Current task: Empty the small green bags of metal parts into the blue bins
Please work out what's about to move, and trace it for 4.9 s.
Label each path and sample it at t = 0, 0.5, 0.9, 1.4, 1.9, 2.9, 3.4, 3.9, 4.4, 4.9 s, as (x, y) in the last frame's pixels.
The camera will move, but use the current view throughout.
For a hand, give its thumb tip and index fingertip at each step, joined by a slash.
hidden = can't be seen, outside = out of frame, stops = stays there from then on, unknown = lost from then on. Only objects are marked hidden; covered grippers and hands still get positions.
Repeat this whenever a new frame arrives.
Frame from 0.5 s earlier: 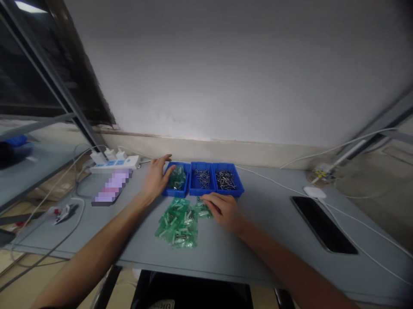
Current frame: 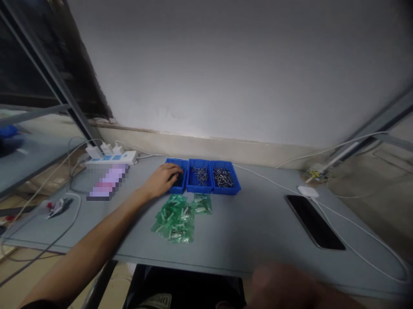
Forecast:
small green bag of metal parts: (202, 203) (202, 203) (202, 203) (200, 187) (199, 188) (198, 191) (200, 187) (200, 189) (178, 168) (180, 176)
left hand: (178, 175)/(185, 174) (182, 174)/(188, 172) (189, 184)/(196, 182) (190, 187)/(200, 179) (194, 190)/(195, 187) (194, 190)/(198, 186) (196, 190)/(193, 182) (192, 186)/(200, 182) (176, 163)/(175, 166) (178, 167)/(178, 170)

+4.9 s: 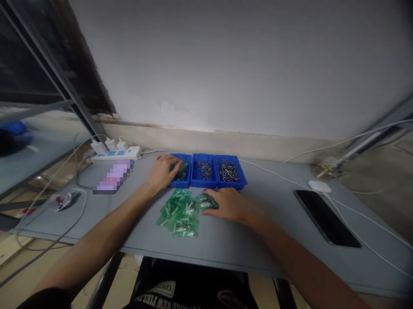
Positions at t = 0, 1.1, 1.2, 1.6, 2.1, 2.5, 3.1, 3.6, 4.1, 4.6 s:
small green bag of metal parts: (207, 203) (207, 202) (207, 202) (207, 202) (209, 198) (210, 189) (213, 188) (215, 187) (213, 190) (213, 189)
left hand: (182, 161)/(182, 165) (187, 168)/(187, 171) (187, 168)/(187, 171) (187, 169)/(185, 173) (191, 174)/(196, 171) (203, 193)/(203, 190) (194, 189)/(192, 176) (193, 186)/(195, 180) stops
right hand: (202, 212)/(204, 194) (202, 210)/(204, 198) (202, 210)/(205, 198) (202, 210)/(204, 198) (204, 202)/(206, 199) (205, 194)/(207, 187) (206, 188)/(209, 186) (208, 186)/(211, 183) (207, 192)/(208, 188) (207, 191)/(208, 188)

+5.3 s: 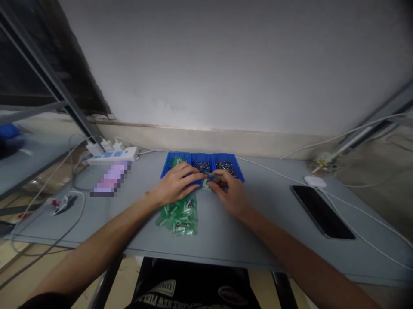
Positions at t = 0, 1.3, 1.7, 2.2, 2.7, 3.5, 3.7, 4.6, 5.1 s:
small green bag of metal parts: (207, 183) (203, 189) (202, 187) (203, 187) (201, 182) (181, 166) (182, 165) hidden hidden
small green bag of metal parts: (185, 225) (185, 225) (185, 225) (185, 225) (185, 225) (185, 225) (185, 226) (202, 185) (202, 178)
left hand: (198, 186)/(205, 177) (202, 193)/(203, 190) (203, 192)/(203, 189) (202, 190)/(198, 191) (198, 179)/(199, 175) (181, 167)/(177, 173) (184, 169)/(182, 173) (195, 183)/(204, 180) (195, 182)/(195, 180)
right hand: (207, 182)/(211, 175) (204, 193)/(204, 191) (205, 192)/(206, 192) (205, 190)/(206, 182) (207, 187)/(204, 175) (190, 242)/(185, 215) (190, 234)/(185, 221) (211, 186)/(216, 198) (213, 186)/(207, 179)

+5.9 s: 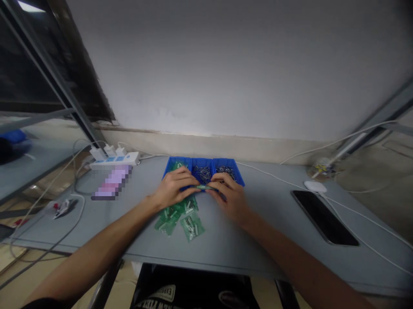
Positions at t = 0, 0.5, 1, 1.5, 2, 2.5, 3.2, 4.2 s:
small green bag of metal parts: (202, 187) (203, 184) (179, 171) (180, 172) hidden hidden hidden hidden
small green bag of metal parts: (192, 227) (192, 227) (192, 227) (194, 225) (190, 206) (203, 189) stops
left hand: (197, 189)/(202, 185) (198, 185)/(199, 180) (176, 165)/(177, 164) (179, 165)/(177, 173) (191, 180)/(197, 174) (196, 189)/(203, 186) (200, 192)/(196, 193) (196, 183)/(201, 180)
right hand: (210, 189)/(206, 187) (208, 189)/(209, 177) (195, 226)/(195, 211) (194, 242)/(190, 220) (199, 205)/(199, 211) (212, 183)/(208, 179) (206, 195)/(206, 192) (213, 188)/(210, 184)

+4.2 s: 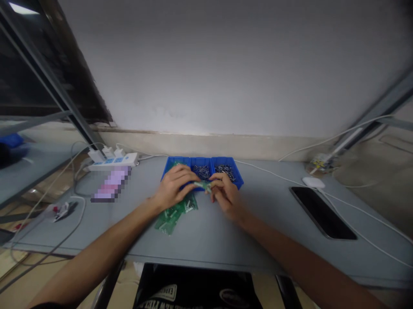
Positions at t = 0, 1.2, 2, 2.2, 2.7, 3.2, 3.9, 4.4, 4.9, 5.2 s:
small green bag of metal parts: (189, 204) (197, 198) (201, 181) (201, 181) (183, 165) (179, 170) hidden hidden hidden hidden
small green bag of metal parts: hidden (170, 214) (170, 214) (170, 214) (170, 214) (170, 214) (177, 216) (183, 204) (195, 187) (203, 185)
left hand: (195, 183)/(199, 179) (188, 178)/(193, 171) (196, 186)/(195, 174) (192, 181)/(199, 180) (180, 163)/(179, 166) (175, 160)/(178, 161) (184, 172)/(190, 166) (181, 175)/(189, 169) (183, 180)/(193, 173) (192, 188)/(199, 179)
right hand: (212, 187)/(209, 183) (201, 192)/(205, 202) (210, 189)/(209, 183) (211, 189)/(205, 182) (206, 191)/(213, 203) (186, 224)/(174, 210) (189, 222)/(181, 223) (197, 210)/(188, 209) (206, 191)/(201, 189) (213, 185)/(208, 184)

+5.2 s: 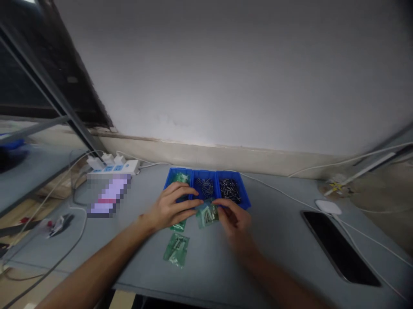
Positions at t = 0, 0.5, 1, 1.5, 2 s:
small green bag of metal parts: (207, 214) (204, 208) (201, 207) (200, 202) (179, 176)
left hand: (194, 212)/(202, 203) (192, 204)/(198, 201) (196, 204)/(196, 205) (190, 199)/(200, 194) (176, 170)/(174, 173)
right hand: (218, 209)/(212, 207) (215, 205)/(206, 202) (208, 208)/(211, 211) (212, 205)/(209, 199) (196, 223)/(199, 227)

